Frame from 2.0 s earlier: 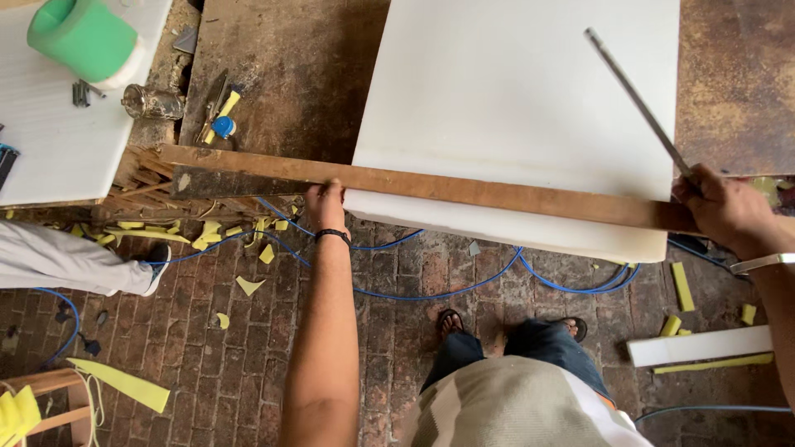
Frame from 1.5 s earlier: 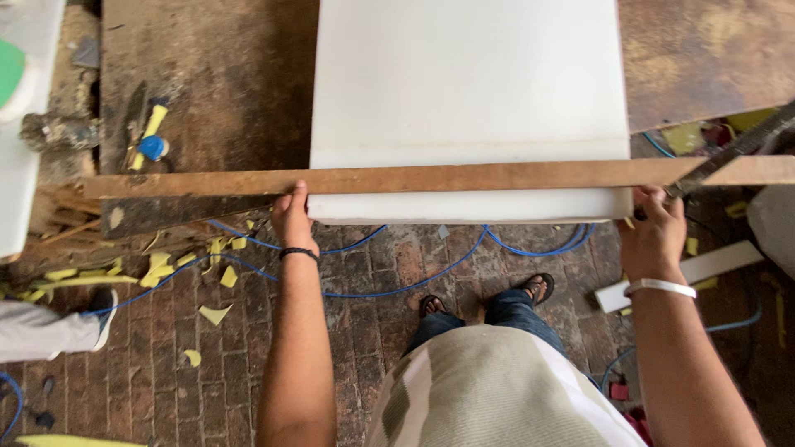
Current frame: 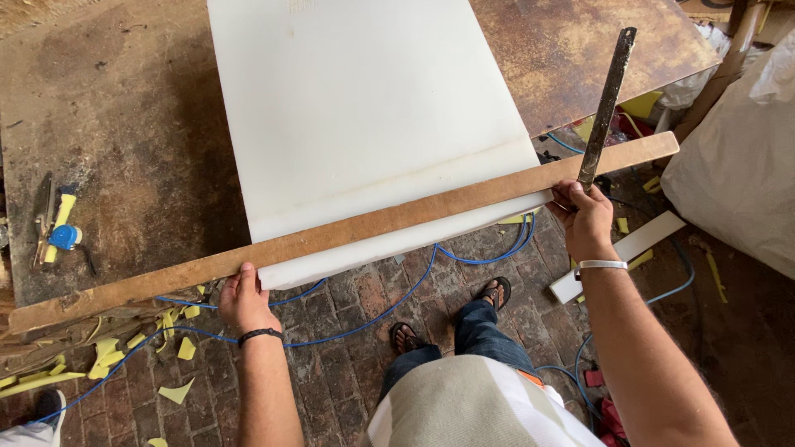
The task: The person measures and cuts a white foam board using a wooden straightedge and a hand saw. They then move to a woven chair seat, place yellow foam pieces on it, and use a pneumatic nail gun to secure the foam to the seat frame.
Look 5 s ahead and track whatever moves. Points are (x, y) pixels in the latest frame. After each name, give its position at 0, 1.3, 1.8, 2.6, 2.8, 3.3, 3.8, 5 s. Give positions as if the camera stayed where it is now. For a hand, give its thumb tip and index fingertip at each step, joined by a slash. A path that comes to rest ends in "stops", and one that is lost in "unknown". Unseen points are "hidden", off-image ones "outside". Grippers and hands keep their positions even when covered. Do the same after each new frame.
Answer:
long wooden straightedge: (366, 225) (389, 221) (364, 233) (372, 223) (378, 221) (371, 225) (387, 213) (377, 217)
metal saw blade: (606, 109) (614, 134) (609, 125) (619, 112) (618, 121) (527, 149) hidden (509, 189)
left hand: (246, 267)/(246, 266) (260, 270)/(260, 272) (253, 276)/(255, 280) (387, 225)/(373, 204) (392, 227)/(380, 209) (379, 226)/(376, 209) (367, 194)/(371, 193) (350, 193)/(352, 197)
right hand: (577, 184)/(565, 185) (581, 181)/(574, 176) (580, 183)/(566, 182) (580, 188)/(565, 187) (583, 187)/(568, 188) (532, 240)/(525, 231) (461, 271)/(455, 263) (520, 197)/(523, 187)

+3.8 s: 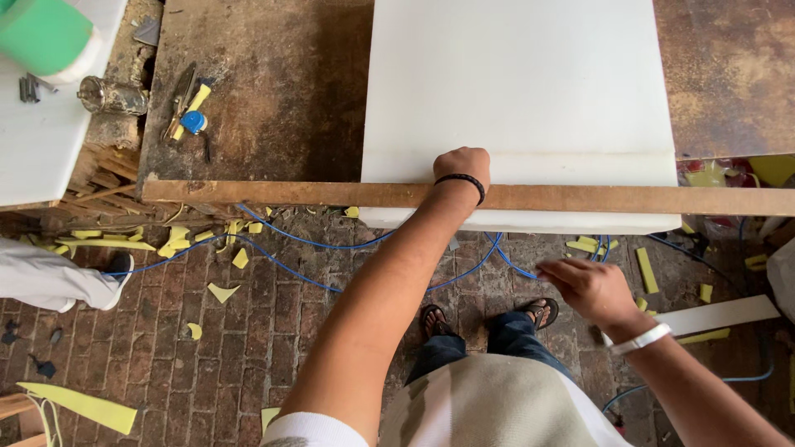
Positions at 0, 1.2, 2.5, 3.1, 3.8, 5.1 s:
long wooden straightedge: (484, 196) (458, 197) (525, 196) (723, 94) (711, 24) (711, 24)
metal saw blade: hidden (626, 213) (750, 177) outside (787, 11) (412, 204)
left hand: (472, 171)/(475, 172) (454, 166)/(454, 171) (536, 210)/(540, 178) outside (608, 182)/(592, 168) (401, 213)/(402, 218)
right hand: (544, 278)/(539, 268) (636, 225)/(642, 216) outside outside (790, 111)/(788, 114) (443, 200)/(422, 196)

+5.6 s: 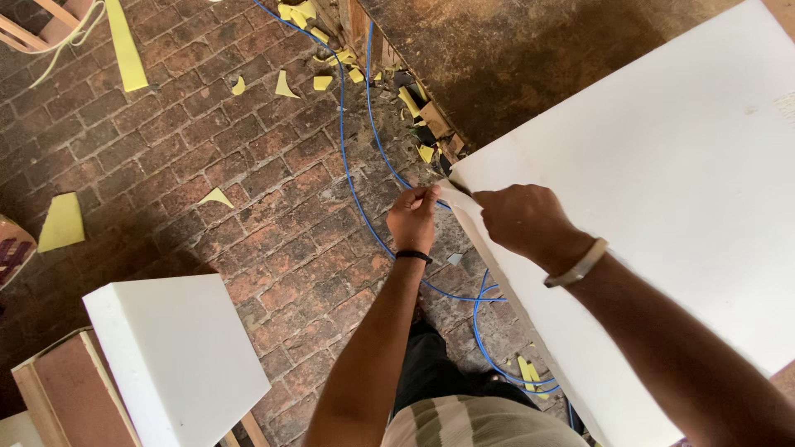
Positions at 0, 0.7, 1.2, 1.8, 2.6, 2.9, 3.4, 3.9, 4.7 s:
metal saw blade: (461, 189) (482, 201) (492, 203) (552, 244) (601, 284) (591, 289) (576, 298) (591, 330) (629, 353)
long white foam strip: hidden (498, 257) (507, 247) (509, 244) (519, 242) (516, 245) (514, 252) (495, 266) (493, 270)
left hand: (435, 189)/(432, 191) (420, 203)/(418, 206) (411, 209)/(409, 214) (389, 228)/(392, 234) (368, 245)/(374, 250) (495, 243)/(483, 248) (520, 247)/(513, 265) (493, 255)/(489, 272) (478, 252)/(481, 267)
right hand: (493, 217)/(482, 199) (521, 228)/(505, 215) (528, 215)/(514, 218) (593, 254)/(574, 257) (640, 304)/(607, 290) (576, 288)/(559, 268) (607, 332)/(586, 305) (626, 361)/(602, 331) (669, 386)/(641, 357)

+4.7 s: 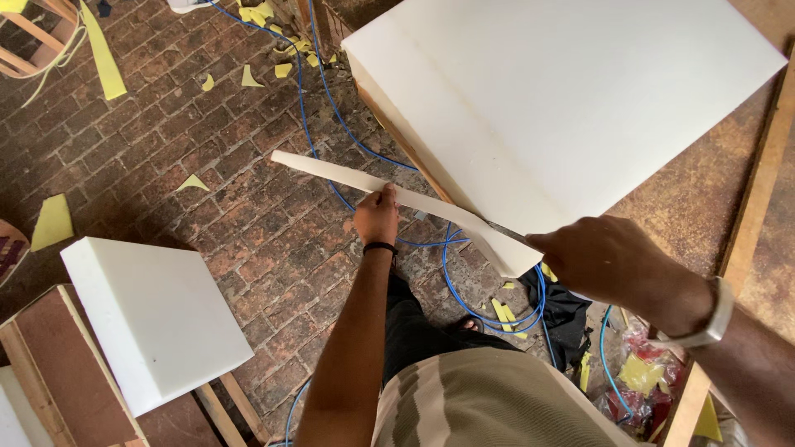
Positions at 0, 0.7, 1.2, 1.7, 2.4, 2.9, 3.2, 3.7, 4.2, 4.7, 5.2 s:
metal saw blade: (507, 232) (513, 247) (528, 280) (500, 269) (388, 162) (421, 85) (394, 42) outside stops
white foam slab on wooden seat frame: (559, 81) (559, 81) (559, 81) (559, 81) (559, 81) (559, 81) (559, 81) (559, 81) (540, 61) (535, 92) (530, 100)
long white foam strip: (410, 200) (405, 202) (387, 200) (331, 203) (175, 161) (157, 168) (123, 136) (43, 66) (139, 5) hidden hidden
left hand: (391, 184)/(399, 199) (384, 185)/(391, 203) (370, 183)/(376, 193) (344, 207)/(345, 213) (163, 166)/(185, 169) (146, 177)/(166, 175) (108, 153)/(127, 150) (78, 59)/(113, 66) outside/(295, 1) (365, 13)/(377, 8) (372, 115)/(406, 75)
right hand: (545, 255)/(528, 241) (542, 272)/(523, 259) (591, 322)/(571, 307) (544, 312)/(540, 267) (401, 160)/(401, 145) (389, 80)/(398, 75) (355, 33)/(353, 35) outside (391, 9)/(442, 3) (391, 32)/(439, 32) (475, 155)/(531, 205)

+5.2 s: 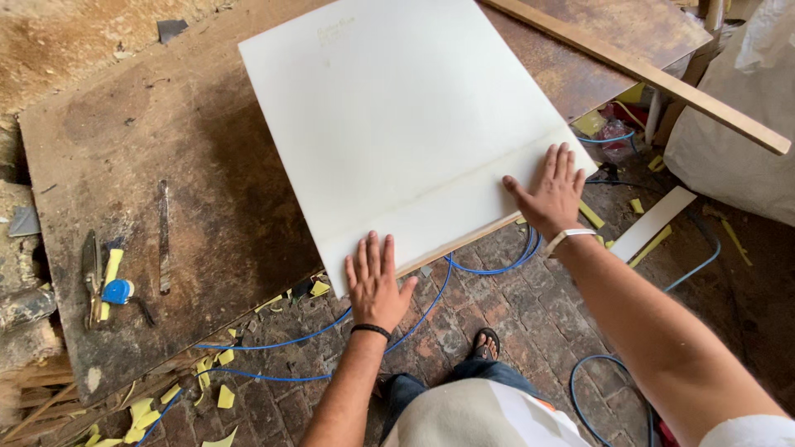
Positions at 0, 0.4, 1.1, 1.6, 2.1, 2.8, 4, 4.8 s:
white foam slab on wooden seat frame: (410, 137) (379, 134) (344, 135) (338, 127) (376, 136) (374, 120) (328, 121) (311, 126)
left hand: (414, 275)/(383, 233) (410, 276)/(381, 238) (262, 240)/(257, 214) (431, 284)/(373, 249) (369, 316)/(331, 260) (411, 189)/(378, 158) (309, 190)/(274, 171) (285, 232)/(259, 207)
right hand: (497, 178)/(551, 142) (525, 178)/(572, 143) (470, 320)/(458, 283) (438, 132)/(458, 158) (459, 195)/(467, 225) (448, 190)/(450, 150) (382, 193)/(381, 173) (418, 160)/(453, 124)

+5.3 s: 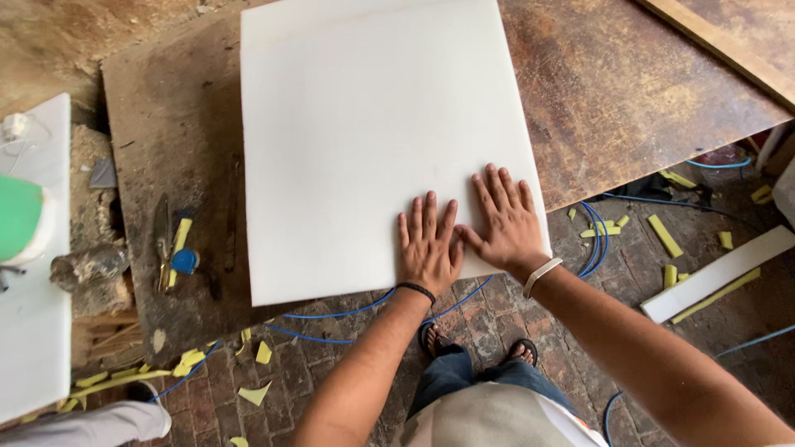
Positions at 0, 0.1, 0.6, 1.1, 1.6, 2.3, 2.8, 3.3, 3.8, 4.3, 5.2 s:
white foam slab on wooden seat frame: (385, 143) (385, 143) (385, 143) (385, 143) (385, 143) (385, 143) (404, 125) (427, 96) outside (418, 157) outside
left hand: (458, 239)/(448, 200) (455, 249)/(446, 208) (458, 228)/(447, 190) (511, 107)/(485, 75) (511, 118)/(487, 75) (448, 169)/(410, 148) (284, 238)/(240, 252) (257, 229)/(249, 209) (423, 168)/(341, 109) (401, 367)/(346, 360) outside
right hand: (460, 224)/(478, 175) (458, 233)/(477, 183) (467, 218)/(479, 169) (466, 164)/(465, 106) (465, 152)/(453, 106) (455, 139)/(455, 81) (498, 148)/(536, 100) (648, 98)/(623, 93) outside/(613, 15) (660, 126)/(551, 75) outside

